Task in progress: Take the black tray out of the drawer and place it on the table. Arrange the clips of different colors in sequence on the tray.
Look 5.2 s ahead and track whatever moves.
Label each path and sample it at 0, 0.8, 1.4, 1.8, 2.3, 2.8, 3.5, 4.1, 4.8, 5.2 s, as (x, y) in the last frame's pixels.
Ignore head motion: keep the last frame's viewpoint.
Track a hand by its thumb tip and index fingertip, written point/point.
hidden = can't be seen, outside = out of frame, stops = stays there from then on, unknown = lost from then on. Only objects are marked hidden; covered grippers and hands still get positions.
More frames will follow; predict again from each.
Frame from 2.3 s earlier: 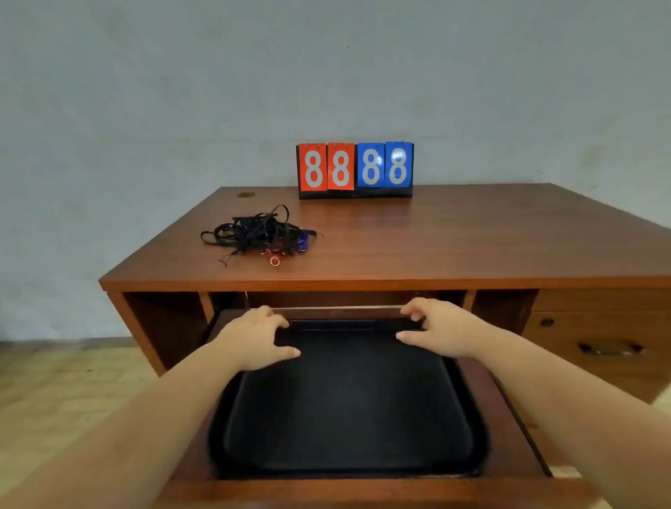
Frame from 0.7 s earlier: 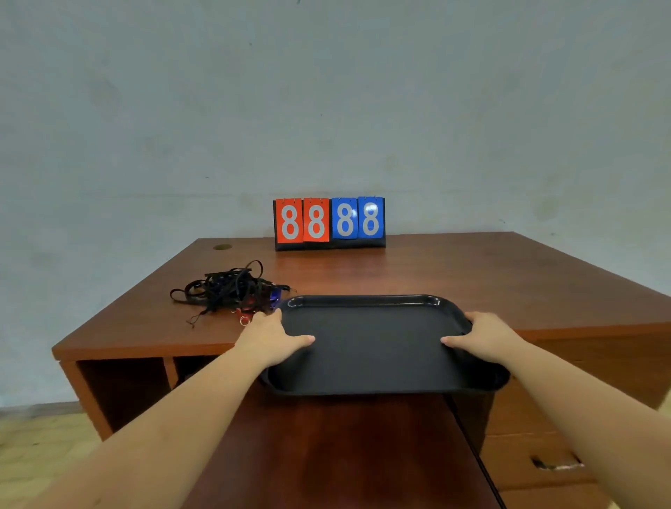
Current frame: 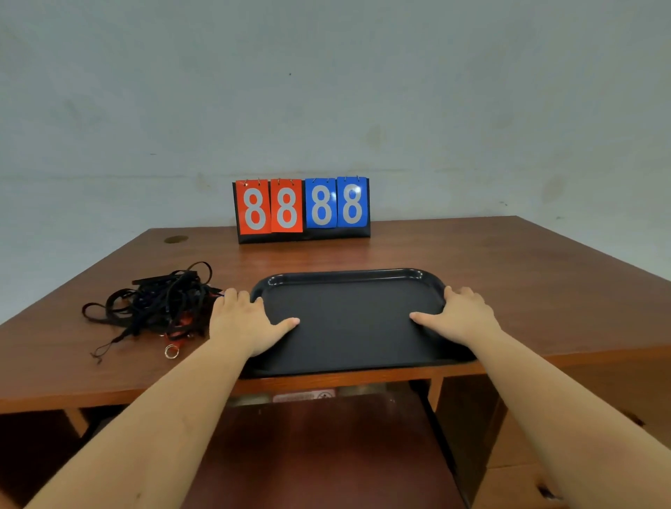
bundle of black ropes: (157, 303) (157, 303) (157, 303) (165, 291) (187, 292) (196, 248) (69, 252) (126, 323) (94, 325) (94, 325)
left hand: (297, 316)/(256, 303) (258, 289)/(245, 278) (152, 311)/(125, 282) (164, 286)/(143, 264) (186, 278)/(179, 282) (193, 232)/(188, 238) (56, 220)/(46, 230) (104, 305)/(96, 299) (179, 328)/(178, 309) (173, 327)/(167, 313)
right hand: (410, 312)/(444, 294) (309, 306)/(333, 269) (163, 321)/(198, 271) (154, 311)/(176, 258) (182, 288)/(188, 279) (198, 242)/(198, 236) (69, 235)/(77, 232) (130, 290)/(137, 283) (190, 324)/(182, 309) (192, 323)/(208, 306)

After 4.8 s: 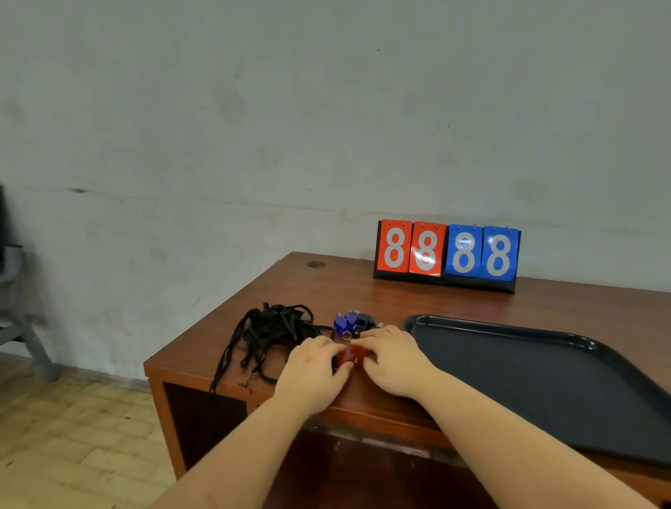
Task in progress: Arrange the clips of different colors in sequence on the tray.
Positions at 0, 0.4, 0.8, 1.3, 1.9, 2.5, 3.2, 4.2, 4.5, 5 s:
red whistle: (345, 358) (339, 356) (347, 350) (426, 351) (438, 360) (424, 323) stops
red whistle: (359, 353) (367, 352) (372, 339) (452, 347) (464, 364) (444, 329) stops
blue whistle: (388, 354) (388, 354) (388, 354) (388, 354) hidden hidden hidden (382, 344) (374, 346) (371, 344)
left hand: (354, 355)/(347, 335) (346, 351)/(337, 336) (353, 352)/(344, 333) (434, 361)/(425, 343) (449, 360)/(431, 347) (433, 322)/(417, 312) (429, 322)/(416, 313) (385, 335)/(379, 332) (370, 332)/(364, 333) (381, 340)/(370, 334)
right hand: (360, 352)/(348, 335) (362, 352)/(370, 337) (366, 341)/(373, 330) (449, 358)/(457, 346) (459, 370)/(471, 365) (440, 328)/(449, 330) (436, 329)/(442, 325) (402, 334)/(385, 327) (392, 340)/(388, 334) (390, 336)/(390, 324)

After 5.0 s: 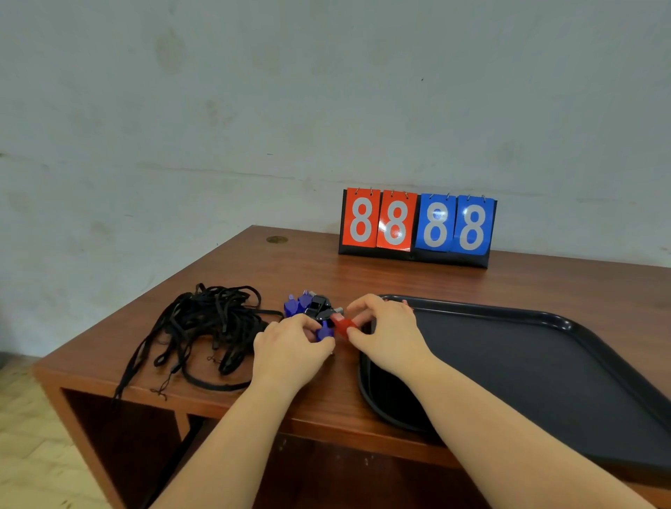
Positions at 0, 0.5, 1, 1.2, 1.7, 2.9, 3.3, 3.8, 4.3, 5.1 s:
blue whistle: (325, 331) (371, 321) (407, 357) (406, 358) (407, 357) (429, 312) (431, 314) (428, 314) stops
red whistle: (343, 325) (411, 334) (427, 358) (428, 358) (440, 356) (444, 314) stops
left hand: (333, 328)/(322, 321) (378, 323)/(366, 312) (422, 359)/(397, 339) (421, 361)/(397, 340) (425, 361)/(396, 341) (435, 313)/(419, 300) (430, 307)/(414, 296) (316, 309)/(313, 299) (323, 317)/(321, 295) (319, 312)/(316, 296)
right hand: (344, 323)/(344, 309) (413, 334)/(405, 321) (427, 356)/(422, 341) (426, 352)/(425, 342) (431, 359)/(439, 338) (440, 309)/(445, 315) (438, 316)/(449, 306) (370, 301)/(371, 290) (334, 322)/(329, 304) (330, 321)/(343, 309)

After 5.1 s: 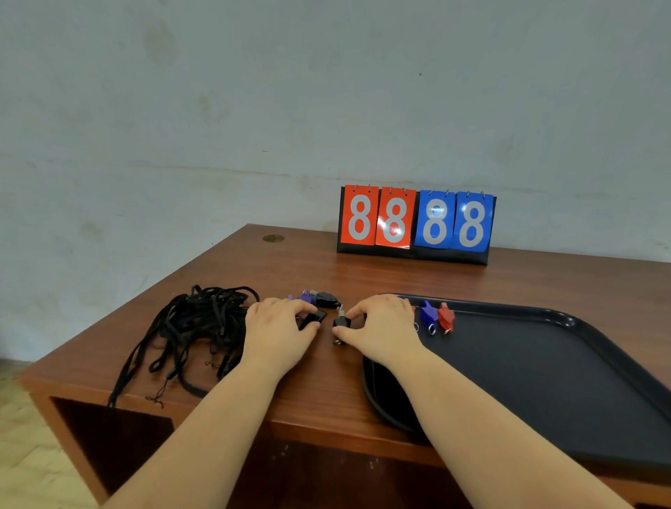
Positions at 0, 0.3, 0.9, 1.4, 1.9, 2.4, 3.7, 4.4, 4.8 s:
black whistle: (312, 318) (319, 325) (320, 326) (333, 306) (459, 321) (469, 313) (466, 319) stops
black whistle with gray tip: (341, 322) (342, 323) (342, 323) (364, 299) (513, 323) (492, 317) (487, 322) stops
blue whistle: (307, 298) (307, 298) (307, 298) (307, 298) (307, 298) (307, 298) (307, 298) (315, 314) (317, 302)
black whistle with gray tip: (326, 300) (326, 300) (326, 300) (326, 300) (326, 300) (326, 300) (326, 300) (333, 314) (339, 302)
left hand: (320, 313)/(316, 296) (318, 308)/(315, 310) (320, 324)/(320, 306) (338, 308)/(331, 288) (472, 330)/(452, 305) (480, 316)/(457, 301) (309, 299)/(304, 283) (324, 313)/(309, 298) (322, 303)/(310, 289)
right hand: (331, 322)/(344, 309) (332, 321)/(345, 310) (334, 325)/(344, 317) (356, 308)/(365, 294) (508, 332)/(514, 321) (490, 321)/(496, 309) (322, 311)/(323, 288) (330, 317)/(335, 302) (337, 307)/(342, 297)

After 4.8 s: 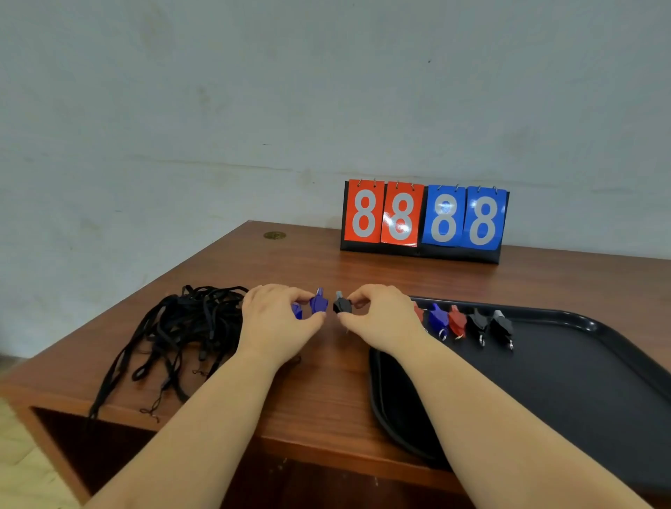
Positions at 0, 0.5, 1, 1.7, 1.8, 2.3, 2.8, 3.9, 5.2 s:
blue whistle: (319, 303) (380, 291) (519, 328) stops
black whistle with gray tip: (342, 304) (461, 309) (579, 342) (542, 325) stops
blue whistle: (297, 311) (297, 311) (297, 311) (297, 311) (297, 311) (302, 315) (307, 319) (385, 290) (573, 327)
left hand: (323, 305)/(311, 289) (388, 299)/(374, 282) (540, 341)/(515, 320) (538, 319)/(503, 303) (526, 314)/(496, 298) (344, 313)/(335, 303) (295, 304)/(298, 300) (383, 280)/(379, 265) (570, 316)/(569, 303)
right hand: (339, 309)/(345, 298) (455, 321)/(462, 305) (579, 351)/(584, 340) (544, 327)/(548, 316) (548, 326)/(556, 309) (373, 333)/(372, 326) (312, 332)/(316, 305) (379, 305)/(381, 275) (571, 331)/(576, 316)

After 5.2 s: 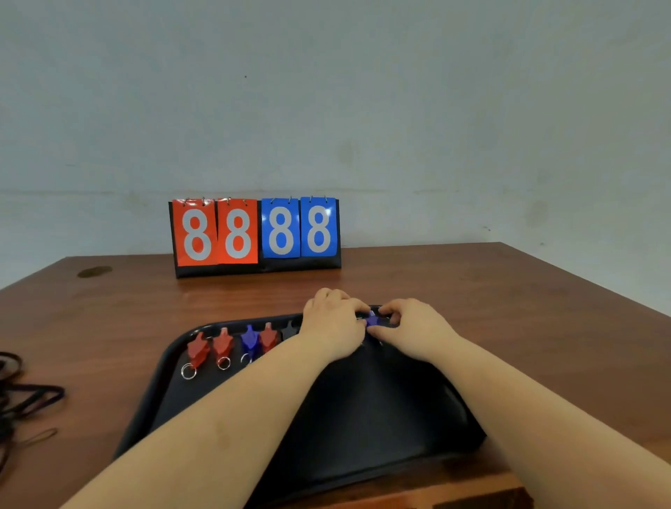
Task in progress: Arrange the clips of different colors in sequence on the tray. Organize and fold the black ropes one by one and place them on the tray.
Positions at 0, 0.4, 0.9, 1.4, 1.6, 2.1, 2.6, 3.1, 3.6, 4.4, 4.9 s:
bundle of black ropes: (13, 404) (13, 404) (13, 404) outside outside (21, 416) (21, 416) (21, 416) (21, 416) (6, 417) outside
single black rope: hidden hidden hidden (32, 427) (61, 403) (144, 413) (156, 450) (163, 419) (124, 430) (208, 385) (108, 490)
left hand: (365, 312)/(370, 299) (255, 374)/(264, 353) outside (5, 449)/(31, 406) (42, 446)/(74, 405) (144, 429)/(167, 395) (146, 443)/(175, 436) (131, 438)/(143, 443) (118, 430)/(138, 438) (63, 396)/(98, 402) outside
right hand: (367, 326)/(378, 309) (277, 377)/(286, 354) (14, 476)/(45, 437) (23, 435)/(49, 425) (60, 404)/(76, 399) (152, 406)/(152, 410) (144, 463)/(155, 439) (255, 370)/(239, 410) (116, 413)/(141, 411) (324, 361)/(321, 397) (219, 467)/outside

